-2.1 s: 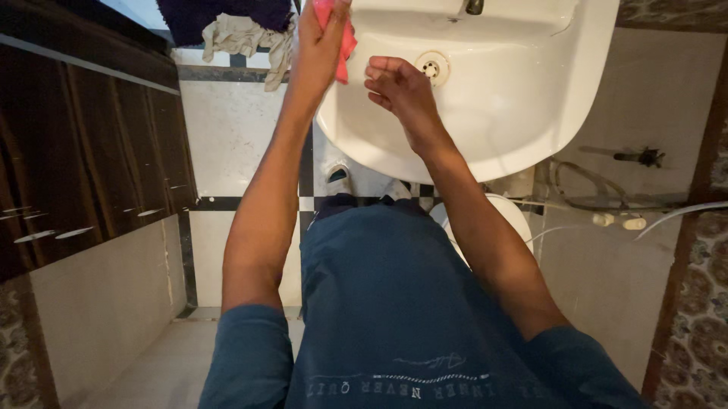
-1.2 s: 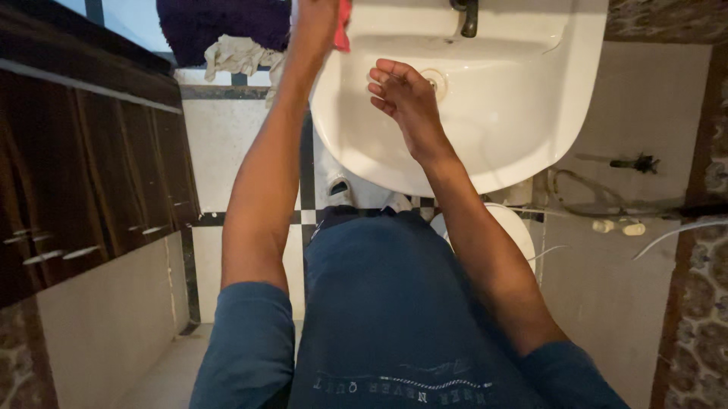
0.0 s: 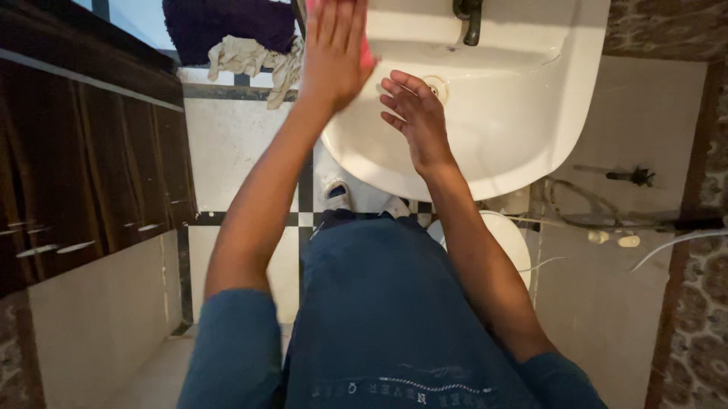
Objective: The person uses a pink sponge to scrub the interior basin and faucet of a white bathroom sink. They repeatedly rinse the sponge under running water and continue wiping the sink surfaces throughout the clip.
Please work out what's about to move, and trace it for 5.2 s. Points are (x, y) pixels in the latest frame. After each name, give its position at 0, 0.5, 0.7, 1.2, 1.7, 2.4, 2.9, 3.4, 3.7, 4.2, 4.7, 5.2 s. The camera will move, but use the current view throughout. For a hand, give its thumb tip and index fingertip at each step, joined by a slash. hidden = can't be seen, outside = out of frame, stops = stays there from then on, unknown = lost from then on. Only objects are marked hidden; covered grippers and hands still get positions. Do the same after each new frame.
pink sponge: (350, 34) (338, 53) (334, 12) outside outside (339, 8) (346, 64) (337, 110) (357, 125) (390, 152) (457, 179) (498, 180)
left hand: (377, 60)/(361, 4) (385, 93)/(358, 39) (379, 59)/(352, 5) (383, 21)/outside outside outside/(330, 2) (344, 62)/(336, 47) (340, 101)/(326, 98) (361, 111)/(351, 121) (383, 128)/(399, 128) (442, 139)/(460, 142) (474, 137)/(502, 148)
right hand: (399, 88)/(394, 76) (414, 81)/(406, 73) (413, 80)/(404, 71) (395, 62)/(393, 41) (369, 40)/(372, 21) (367, 40)/(371, 17) (384, 87)/(379, 67) (403, 111)/(399, 94) (437, 128)/(437, 111) (486, 177)/(449, 170) (514, 192)/(475, 165) (541, 193)/(523, 162)

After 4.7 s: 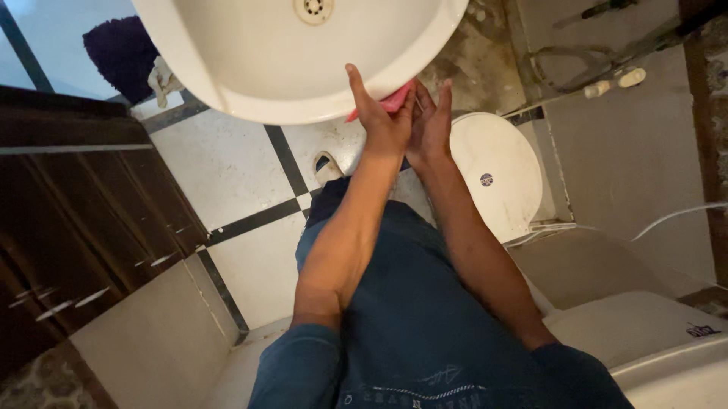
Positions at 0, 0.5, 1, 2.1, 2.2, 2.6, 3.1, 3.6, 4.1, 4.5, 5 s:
pink sponge: (389, 101) (428, 80) (439, 27) outside outside outside outside outside outside outside outside
left hand: (346, 70)/(376, 62) (375, 50)/(419, 46) (386, 14)/(449, 5) (358, 19)/(403, 46) (359, 26)/(397, 49) (356, 28)/(384, 45) outside outside outside (314, 13)/(310, 7) (298, 16)/(302, 13)
right hand: (450, 83)/(405, 78) (476, 69)/(447, 47) (492, 6)/outside (420, 31)/outside (419, 30)/outside (406, 4)/outside outside outside outside outside outside

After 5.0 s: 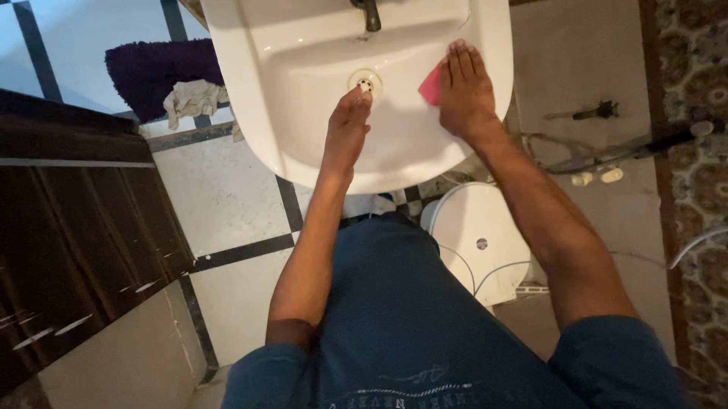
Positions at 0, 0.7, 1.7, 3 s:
pink sponge: (439, 83) (447, 137) (299, 153) (283, 71)
left hand: (366, 99)/(363, 93) (355, 102)/(359, 101) (280, 94)/(291, 86) (243, 80)/(253, 72)
right hand: (445, 91)/(442, 55) (457, 153)/(454, 120) (296, 168)/(300, 132) (273, 108)/(284, 69)

